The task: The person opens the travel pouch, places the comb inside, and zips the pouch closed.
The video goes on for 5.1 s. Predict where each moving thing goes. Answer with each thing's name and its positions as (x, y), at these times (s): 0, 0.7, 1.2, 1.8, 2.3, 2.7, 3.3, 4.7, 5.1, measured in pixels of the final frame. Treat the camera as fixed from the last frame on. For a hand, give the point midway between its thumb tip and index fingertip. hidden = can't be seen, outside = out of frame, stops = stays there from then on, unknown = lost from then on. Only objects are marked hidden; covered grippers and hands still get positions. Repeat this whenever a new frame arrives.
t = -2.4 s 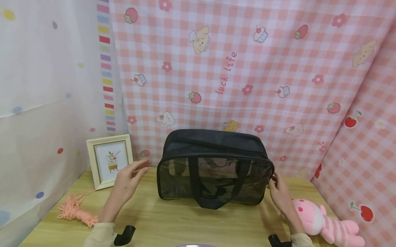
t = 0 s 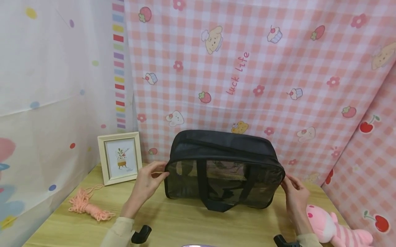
right hand: (279, 171) (279, 170) (280, 169) (283, 164) (283, 162) (283, 160) (280, 156) (276, 149) (274, 149)

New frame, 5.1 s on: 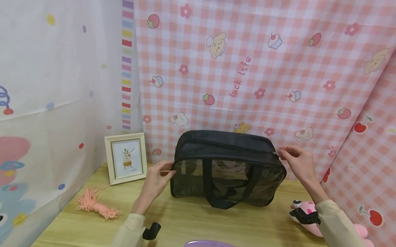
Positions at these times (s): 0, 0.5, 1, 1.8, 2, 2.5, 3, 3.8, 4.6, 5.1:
right hand: (274, 148) (273, 146) (269, 144) (263, 142) (261, 141) (260, 140) (253, 138) (242, 134) (234, 133) (225, 133)

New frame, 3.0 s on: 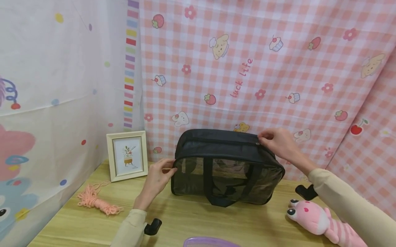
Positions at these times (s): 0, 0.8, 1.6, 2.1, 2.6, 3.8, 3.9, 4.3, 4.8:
right hand: (254, 137) (243, 134) (235, 132) (226, 132) (219, 133) (210, 135) (211, 137) (220, 144) (233, 170)

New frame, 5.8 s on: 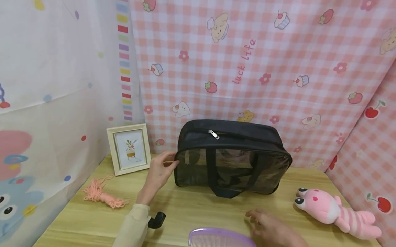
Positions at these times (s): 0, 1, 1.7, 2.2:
right hand: (245, 223) (241, 230) (239, 234) unknown

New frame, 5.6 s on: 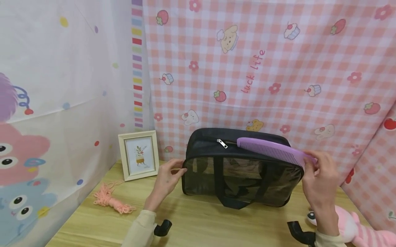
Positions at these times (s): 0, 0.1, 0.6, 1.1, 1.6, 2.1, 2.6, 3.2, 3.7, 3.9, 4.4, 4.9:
purple plastic comb: (274, 150) (274, 149) (271, 149) (261, 149) (253, 151) (251, 153) (236, 188) stops
right hand: (301, 153) (302, 152) (298, 151) (277, 145) (265, 145) (261, 146) (264, 145) (251, 142) (230, 142) (225, 143) (222, 146) (218, 147)

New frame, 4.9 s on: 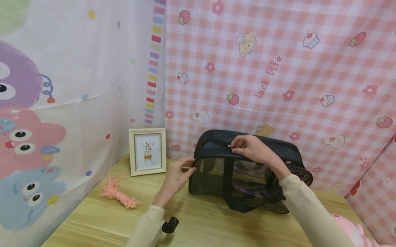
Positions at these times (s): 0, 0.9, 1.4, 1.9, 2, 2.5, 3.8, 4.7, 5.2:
right hand: (229, 148) (229, 151) (233, 145) (237, 142) (238, 142) (240, 142) (252, 144) (260, 146) (264, 147)

